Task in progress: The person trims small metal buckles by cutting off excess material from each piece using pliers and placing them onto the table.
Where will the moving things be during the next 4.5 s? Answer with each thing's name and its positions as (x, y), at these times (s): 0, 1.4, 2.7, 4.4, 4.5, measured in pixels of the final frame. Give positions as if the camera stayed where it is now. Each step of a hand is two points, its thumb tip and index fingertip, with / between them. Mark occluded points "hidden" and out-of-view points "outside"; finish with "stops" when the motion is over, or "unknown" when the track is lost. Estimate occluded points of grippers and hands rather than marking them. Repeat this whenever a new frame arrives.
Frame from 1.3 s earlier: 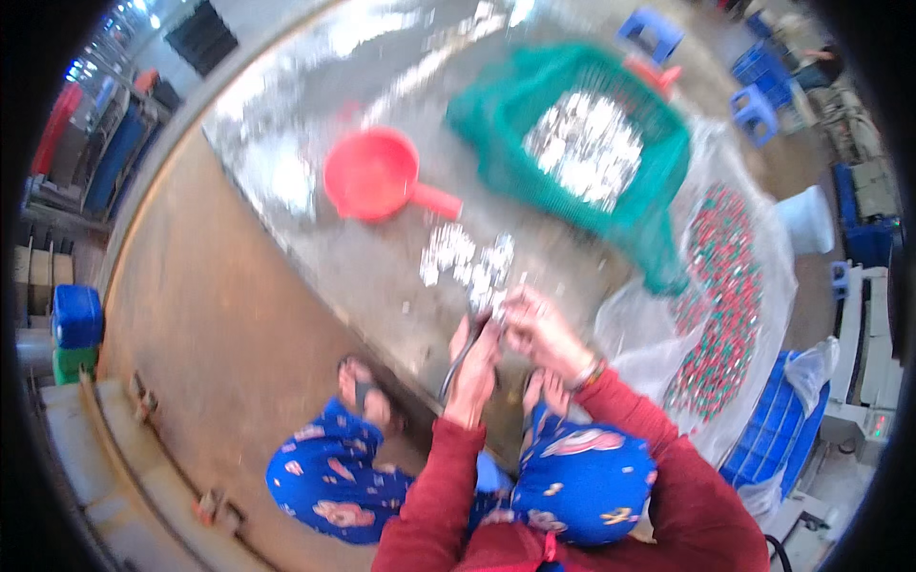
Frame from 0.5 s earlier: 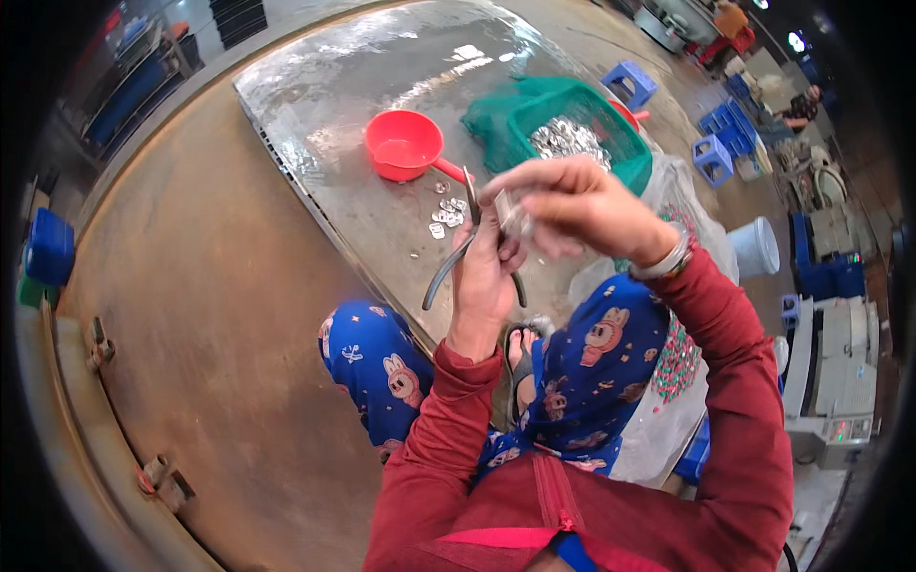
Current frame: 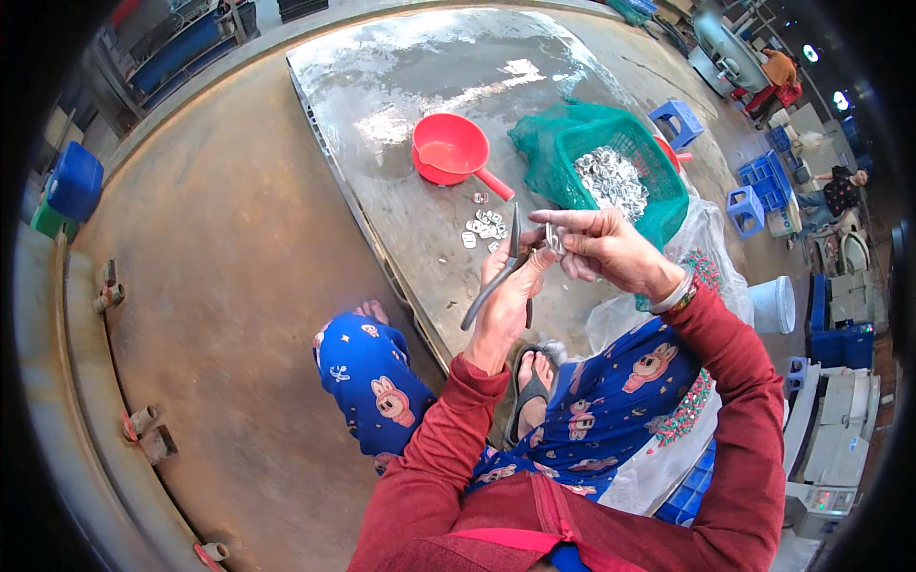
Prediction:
grey-handled pliers: (512, 260) (449, 263) (450, 255) (461, 254) (444, 248)
small silver metal buckle: (552, 239) (481, 215) (521, 242) (504, 274) (499, 289)
left hand: (551, 247)/(548, 234) (464, 226)/(460, 224) (471, 203)/(473, 200) (469, 209)/(458, 207) (454, 204)/(445, 206)
right hand: (563, 239)/(535, 214) (501, 247)/(488, 204) (516, 241)/(495, 224) (509, 245)/(499, 251) (504, 258)/(494, 264)

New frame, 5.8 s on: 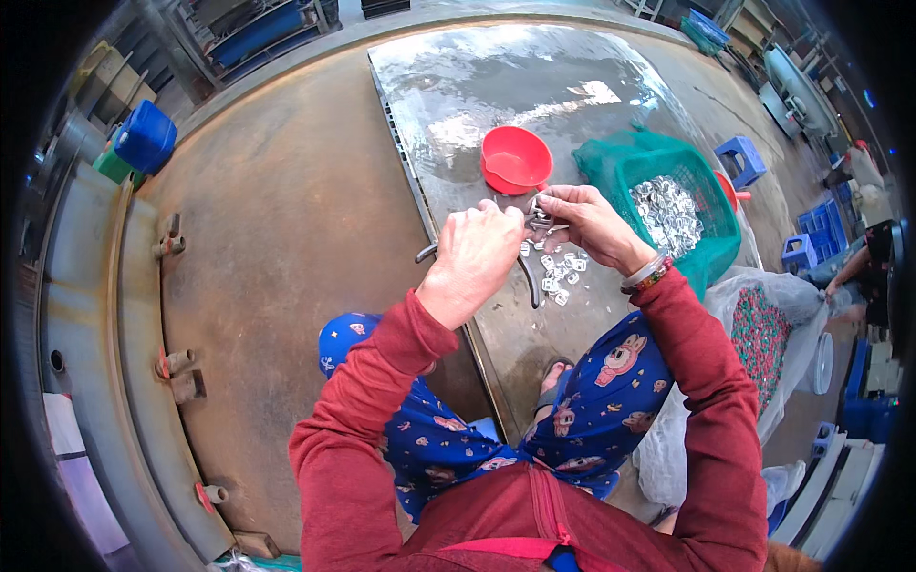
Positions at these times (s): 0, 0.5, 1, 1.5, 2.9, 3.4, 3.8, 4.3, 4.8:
grey-handled pliers: (511, 239) (519, 231) (521, 234) (537, 245) (543, 355) (540, 354) (543, 360) stops
small silver metal buckle: (540, 213) (546, 212) (544, 219) (553, 229) (549, 342) stops
left hand: (527, 232)/(499, 224) (530, 240)/(500, 241) (516, 238)/(498, 236) (544, 248)/(530, 254) (545, 345)/(533, 345) (545, 345)/(533, 345) (545, 350)/(534, 350) (542, 350)/(533, 351) (532, 357)/(530, 352)
right hand: (542, 196)/(527, 206) (544, 193)/(534, 207) (534, 197)/(523, 207) (544, 216)/(543, 226) (553, 346)/(550, 336) (558, 348)/(553, 343) (553, 347)/(551, 338) stops

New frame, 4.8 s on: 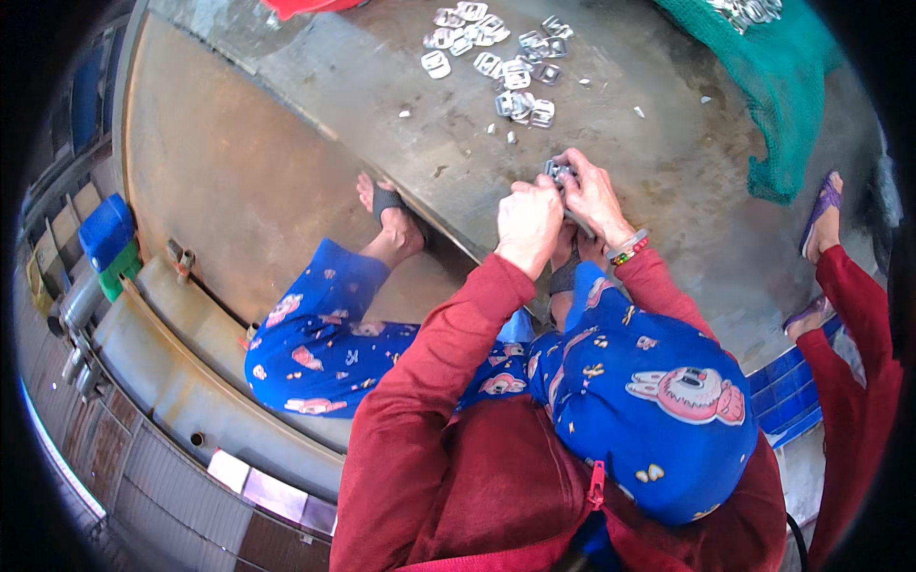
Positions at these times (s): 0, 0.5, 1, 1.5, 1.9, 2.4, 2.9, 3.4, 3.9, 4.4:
grey-handled pliers: (560, 209) (545, 214) (495, 184) (506, 196) (511, 181) (511, 167) (553, 171) (560, 179) (566, 160) (551, 160)
small silver metal buckle: (558, 172) (563, 157) (526, 161) (519, 166) (531, 158) (526, 131) (562, 130) (575, 137) (582, 132) (568, 132)
left hand: (542, 198)/(536, 192) (542, 200)/(522, 201) (522, 173)/(531, 165) (522, 169)/(527, 162) (522, 164)/(523, 155) (527, 138)/(524, 130) (570, 145)/(557, 128) (579, 153)/(563, 129) (581, 147)/(565, 124) (574, 144)/(562, 128)
right hand: (566, 172)/(558, 159) (572, 162)/(562, 142) (540, 176)/(522, 143) (539, 174)/(522, 153) (547, 167)/(529, 148) (548, 144)/(534, 128) (587, 141)/(573, 121) (594, 144)/(583, 125) (601, 143)/(587, 124) (596, 149)/(582, 129)

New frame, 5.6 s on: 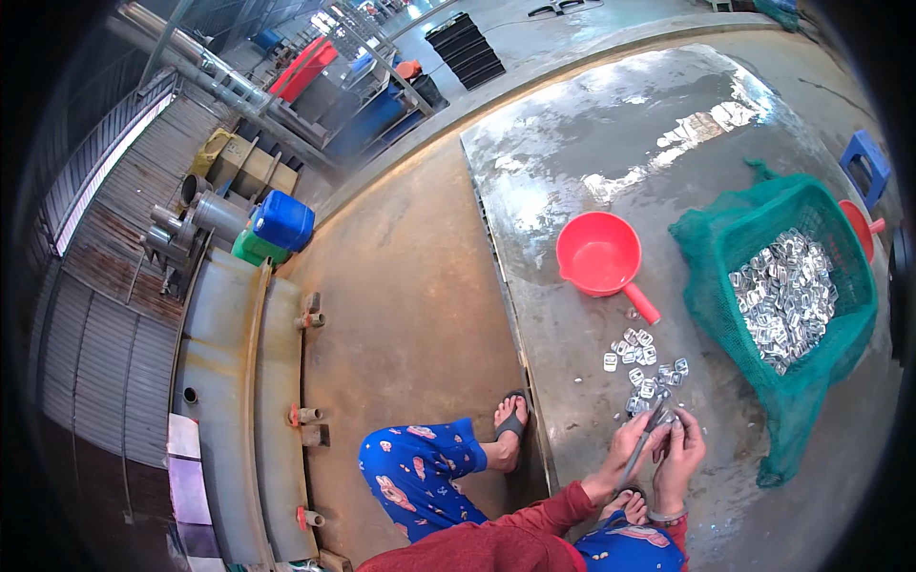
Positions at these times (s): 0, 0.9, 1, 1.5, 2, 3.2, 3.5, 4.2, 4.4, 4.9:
grey-handled pliers: (647, 432) (636, 441) (642, 427) (635, 424) (623, 421) (622, 427) (620, 427) (634, 427) (647, 443) (669, 414)
small silver metal buckle: (667, 416) (667, 423) (672, 423) (671, 417) (656, 419) (655, 421) (653, 420) (653, 413) (657, 415) (697, 412)
left hand: (660, 424)/(661, 415) (655, 420)/(655, 416) (654, 418)/(655, 417) (658, 418)/(662, 410) (646, 412)/(647, 408) (645, 421)/(642, 420) (645, 428)/(645, 418) (647, 430)/(652, 417) (650, 435)/(651, 423) (672, 417)/(680, 403)
right hand: (676, 420)/(674, 410) (678, 421)/(671, 413) (677, 422)/(670, 414) (681, 415)/(674, 403) (673, 417)/(665, 405) (668, 419)/(660, 409) (667, 417)/(661, 405) (655, 425)/(652, 405) (670, 415)/(655, 406) (696, 398)/(683, 401)

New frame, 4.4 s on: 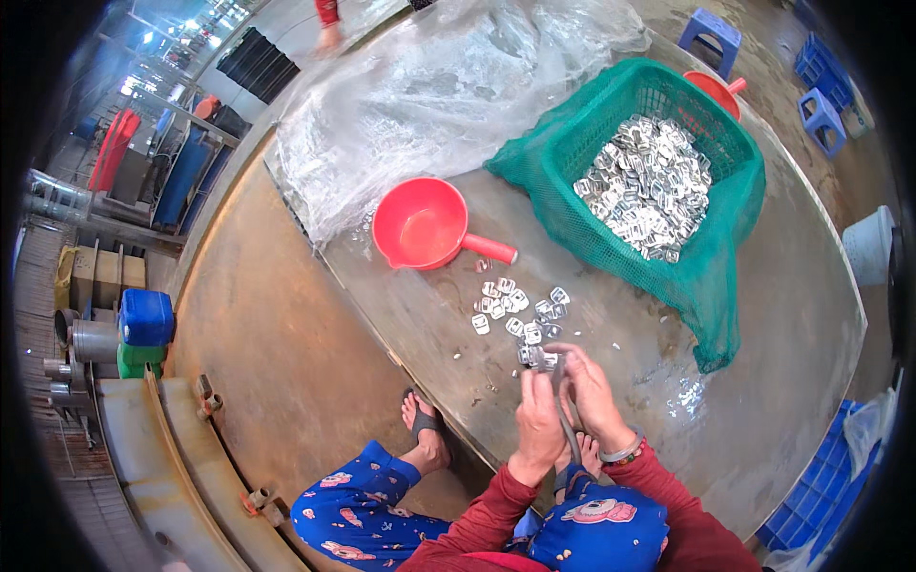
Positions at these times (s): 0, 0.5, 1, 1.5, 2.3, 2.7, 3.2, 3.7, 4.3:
grey-handled pliers: (557, 392) (565, 357) (486, 549) (508, 541) (525, 391) (535, 406) (492, 390) (499, 387) (508, 389)
small silver metal buckle: (552, 360) (597, 337) (634, 316) (616, 340) (675, 328) (585, 370) hidden hidden hidden
small blue plastic stool: (527, 525) (527, 525) (525, 518) (518, 541) (501, 492) stops
left hand: (557, 383)/(550, 371) (570, 358)/(570, 341) (499, 552)/(498, 546) (520, 544)/(514, 546) (564, 405)/(559, 383) (579, 397)/(564, 378) (509, 368)/(497, 358) (516, 349)/(504, 338) (523, 346)/(504, 339)
right hand: (568, 355)/(547, 351) (587, 327)/(574, 335) (635, 316)/(621, 312) (623, 335)/(606, 341) (689, 304)/(645, 334) (588, 322)/(564, 368) (504, 329)/(513, 385) (516, 301)/(504, 336) (513, 295)/(514, 336)

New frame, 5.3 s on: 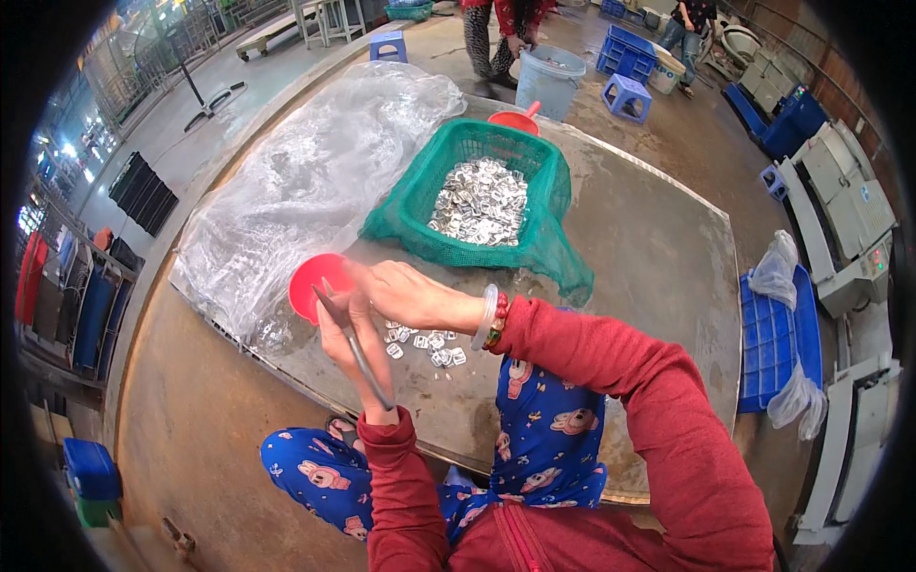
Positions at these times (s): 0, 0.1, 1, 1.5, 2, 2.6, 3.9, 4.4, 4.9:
grey-handled pliers: (346, 326) (368, 344) (387, 337) (363, 331) (364, 333) (359, 335) (355, 334) (390, 353) (369, 351)
small silver metal buckle: hidden hidden (373, 292) (370, 295) (379, 296) (371, 301) stops
left hand: (360, 292)/(358, 298) (360, 296)/(352, 302) (377, 298)/(368, 298) (365, 297)/(363, 306) (377, 299)/(367, 297) (364, 300)/(358, 304) (355, 301)/(354, 304) (380, 312)/(365, 308) (373, 315)/(366, 310)
right hand: (355, 284)/(360, 281) (354, 284)/(358, 299) (355, 263)/(379, 310) (355, 264)/(381, 309) (357, 265)/(376, 311) (353, 265)/(373, 314) (350, 272)/(365, 317) (362, 260)/(376, 310) (355, 267)/(373, 317)

